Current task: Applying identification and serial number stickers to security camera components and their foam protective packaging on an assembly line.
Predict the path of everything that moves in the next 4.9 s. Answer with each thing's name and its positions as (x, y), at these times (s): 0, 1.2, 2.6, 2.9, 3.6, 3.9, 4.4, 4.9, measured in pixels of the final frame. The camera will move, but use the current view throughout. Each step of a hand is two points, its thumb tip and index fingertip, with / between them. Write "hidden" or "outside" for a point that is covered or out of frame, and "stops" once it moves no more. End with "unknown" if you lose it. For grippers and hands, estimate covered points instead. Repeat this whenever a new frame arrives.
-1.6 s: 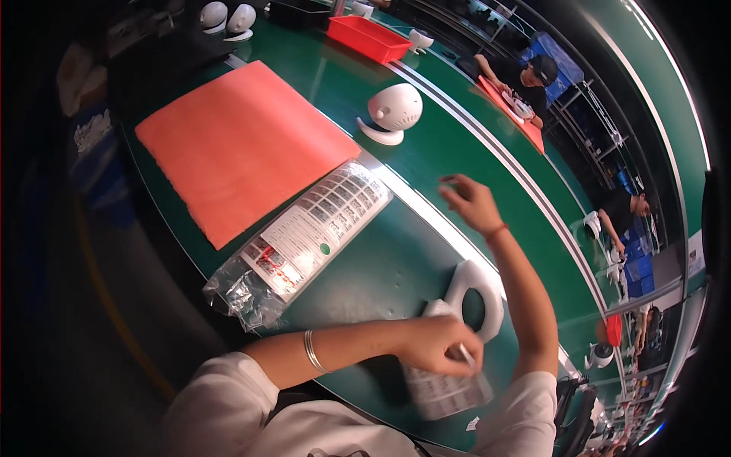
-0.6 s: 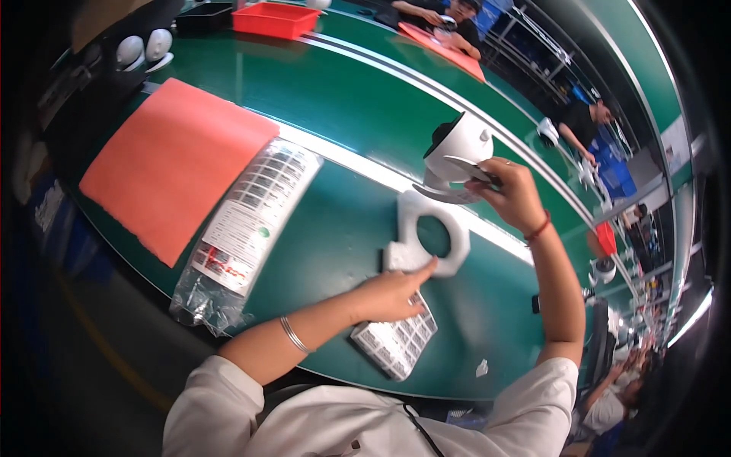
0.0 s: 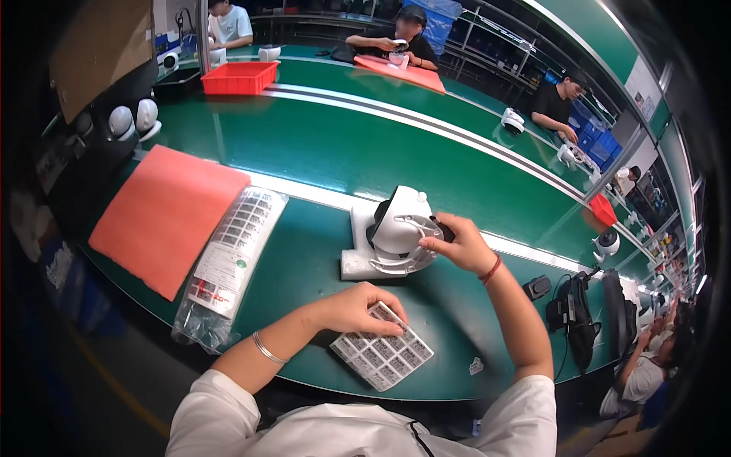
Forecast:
sheet of printed stickers: (383, 348) (381, 300) (369, 308) (358, 316) (357, 317) (359, 317) (360, 318) (359, 305)
black tweezers: (432, 226) (519, 268) (600, 262) (427, 301) (416, 290) (421, 292) (407, 294) (500, 271)
small printed sticker: hidden hidden hidden (401, 279) (390, 266) (391, 265) (386, 266) hidden
left hand: (399, 335)/(402, 327) (375, 270)/(377, 265) (382, 296)/(385, 241) (367, 305)/(372, 251) (368, 307)/(372, 251) (369, 307)/(372, 250) (371, 307)/(374, 251) (370, 295)/(370, 240)
right hand: (421, 244)/(428, 229) (539, 248)/(496, 248) (590, 293)/(595, 256) (437, 314)/(426, 304) (421, 298)/(410, 287) (420, 298)/(412, 286) (406, 293)/(399, 284) (475, 268)/(468, 250)

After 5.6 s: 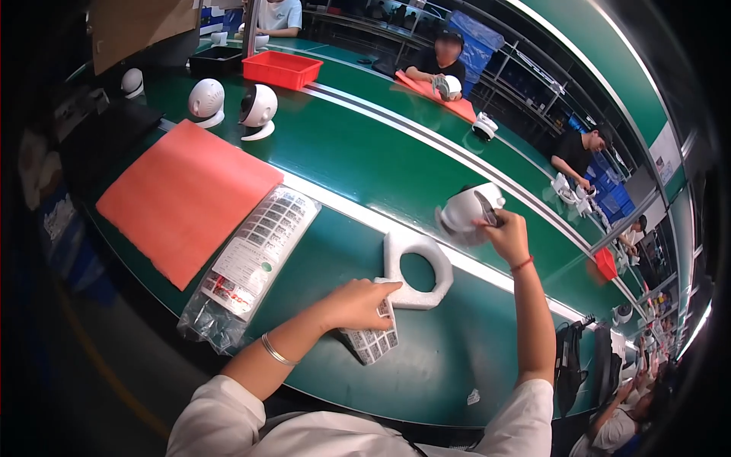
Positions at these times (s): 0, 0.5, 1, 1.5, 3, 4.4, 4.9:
white dome security camera: (469, 213) (494, 218) (570, 271) stops
sheet of printed stickers: (372, 332) (373, 337) (376, 335) (386, 327) (396, 336) (388, 350) (384, 346)
black tweezers: (490, 216) (473, 247) (455, 277) (445, 280) (444, 282) (445, 283) hidden
left hand: (388, 325)/(398, 284) (391, 327)/(403, 290) (396, 327)/(404, 290) (403, 309)/(409, 283) (409, 324)/(410, 300) (405, 339)/(407, 305) (398, 338)/(406, 299)
right hand: (474, 226)/(489, 229) (457, 235)/(471, 234) (446, 273)/(453, 266) (442, 276)/(448, 267) (439, 279)/(444, 267) (439, 280)/(444, 267) (381, 215)/(371, 203)

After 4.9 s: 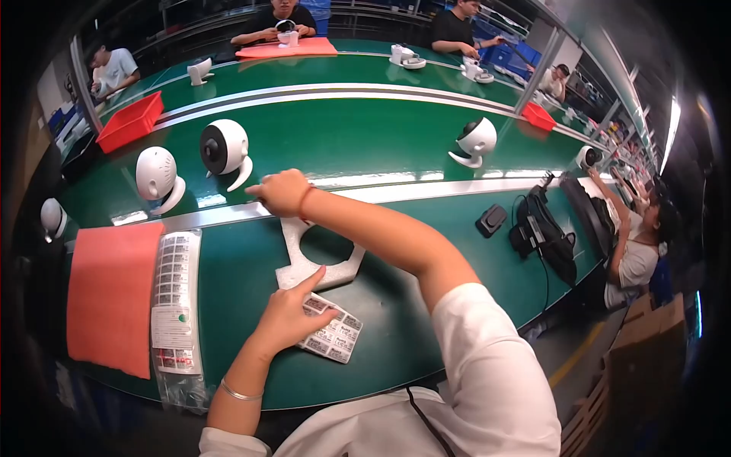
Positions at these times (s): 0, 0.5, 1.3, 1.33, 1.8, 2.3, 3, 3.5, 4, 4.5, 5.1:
white dome security camera: (225, 149) (247, 143) (341, 154) (338, 159) (315, 219) (323, 218) stops
sheet of printed stickers: (330, 329) (333, 330) (311, 338) (309, 339) (294, 294) (304, 306) (310, 296) (312, 296) (317, 315) (306, 317) (305, 317)
black tweezers: hidden hidden (362, 154) (361, 158) (367, 214) (365, 292) (406, 268) (436, 298) (422, 274) (367, 295) (361, 289)
small printed sticker: hidden hidden hidden hidden hidden hidden (337, 267) (333, 268) (329, 269) (326, 270) (321, 266)
left hand: (337, 315)/(326, 270) (341, 315)/(330, 268) (328, 320)/(320, 277) (323, 320)/(316, 281) (290, 282)/(281, 269) (298, 285)/(294, 287) (309, 284)/(300, 272) (312, 283)/(304, 274) (316, 305)/(317, 281) (303, 305)/(299, 251) (303, 306)/(299, 254)
right hand: (267, 198)/(254, 193) (269, 174)/(267, 174) (367, 169)/(361, 157) (367, 174)/(365, 164) (348, 253)/(343, 219) (333, 289)/(343, 282) (398, 248)/(390, 267) (401, 298)/(398, 279) (386, 273)/(382, 265) (359, 288)/(344, 281) (349, 283)/(340, 277)

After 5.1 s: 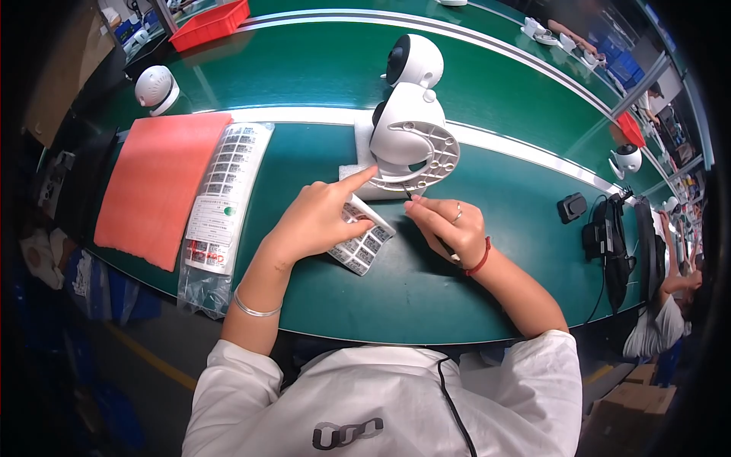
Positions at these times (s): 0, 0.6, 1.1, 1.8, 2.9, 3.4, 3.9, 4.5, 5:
white dome security camera: (415, 134) (415, 134) (415, 134) (415, 134) (347, 71) (399, 43) (432, 41) stops
white dome security camera: (415, 63) (415, 63) (415, 63) (415, 63) (415, 63) (415, 63) (529, 103) (525, 98) (419, 135)
sheet of printed stickers: (362, 238) (363, 238) (361, 239) (360, 240) (359, 243) (361, 247) (365, 242) (391, 234) (379, 248)
black tweezers: (431, 224) (447, 246) (436, 227) (459, 212) (441, 94) (416, 96) hidden hidden (462, 136)
small printed sticker: (396, 186) (403, 204) (398, 186) (398, 188) hidden hidden hidden hidden hidden
left hand: (363, 225)/(374, 168) (369, 225)/(375, 168) (368, 226)/(375, 170) (367, 227)/(375, 170) (369, 231)/(365, 177) (372, 235)/(371, 180) (374, 229)/(373, 174) (396, 225)/(395, 161) (391, 234)/(387, 169)
right hand: (419, 214)/(413, 204) (428, 228)/(426, 223) (428, 214)/(415, 204) (427, 203)/(428, 193) (436, 107)/(441, 94) (423, 98)/(424, 89) (524, 147)/(525, 128) (532, 114)/(539, 110) (461, 150)/(465, 133)

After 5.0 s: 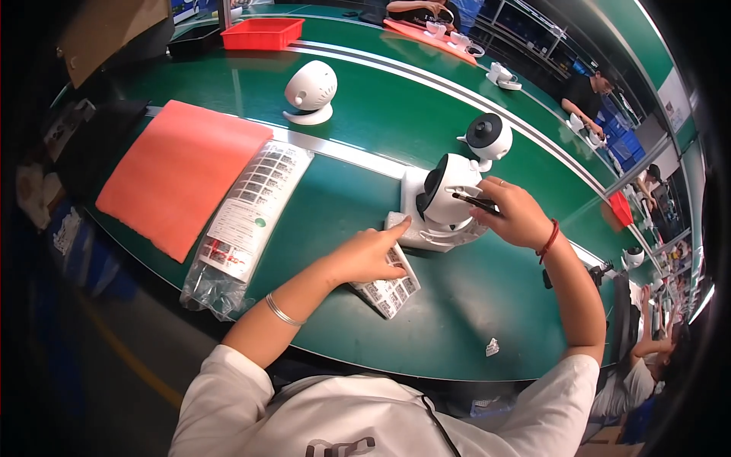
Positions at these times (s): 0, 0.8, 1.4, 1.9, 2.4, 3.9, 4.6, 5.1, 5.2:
white dome security camera: (311, 89) (311, 89) (311, 89) (369, 91) (464, 133) (525, 242) stops
sheet of printed stickers: (387, 286) (383, 282) (379, 288) (377, 289) (380, 287) (436, 304) (419, 297) (429, 299) (430, 300)
black tweezers: (476, 202) (513, 166) (388, 147) (394, 140) hidden (467, 321) (467, 301) (464, 301) (466, 307)
left hand: (401, 275)/(406, 219) (395, 268)/(400, 216) (389, 278)/(403, 233) (384, 279)/(397, 240) (392, 276)/(402, 235) (440, 295)/(430, 286) (429, 288)/(435, 259) (429, 285)/(416, 277) (427, 288)/(408, 281)
right hand: (474, 213)/(479, 200) (495, 169)/(487, 167) (386, 151)/(368, 130) (386, 146)/(390, 130) (466, 173)/(467, 165) (437, 313)/(456, 286) (444, 305)/(453, 282) (441, 307)/(454, 286) (443, 308)/(454, 290)

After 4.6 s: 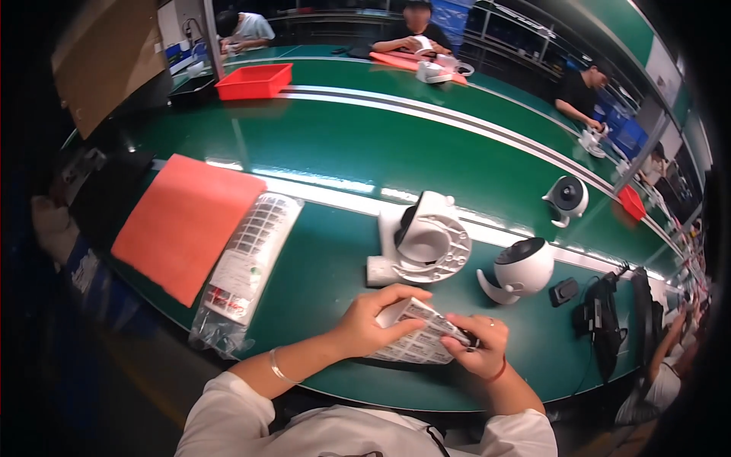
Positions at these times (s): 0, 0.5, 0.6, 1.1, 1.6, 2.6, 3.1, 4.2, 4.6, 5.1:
sheet of printed stickers: (413, 335) (424, 336) (425, 337) (421, 338) (426, 326) (425, 324) (415, 325) (405, 332) stops
black tweezers: (464, 336) (461, 336) (462, 342) (469, 336) (527, 321) (479, 338) (490, 319) (451, 312) (454, 313) (442, 309)
small printed sticker: hidden hidden hidden hidden hidden (424, 308) (450, 281) (424, 276) stops
left hand: (422, 326)/(427, 297) (423, 322)/(410, 315) (421, 325)/(402, 319) (419, 321)/(420, 313) (413, 308)/(418, 300) (419, 314)/(421, 295) (414, 315)/(414, 257) (408, 315)/(407, 262) stops
right hand: (441, 341)/(449, 318) (438, 343)/(449, 322) (439, 344)/(449, 326) (445, 330)/(450, 323) (530, 304)/(500, 306) (458, 332)/(460, 324) (479, 313)/(479, 306) (446, 304)/(441, 295) (445, 303)/(441, 296) (434, 303)/(432, 291)

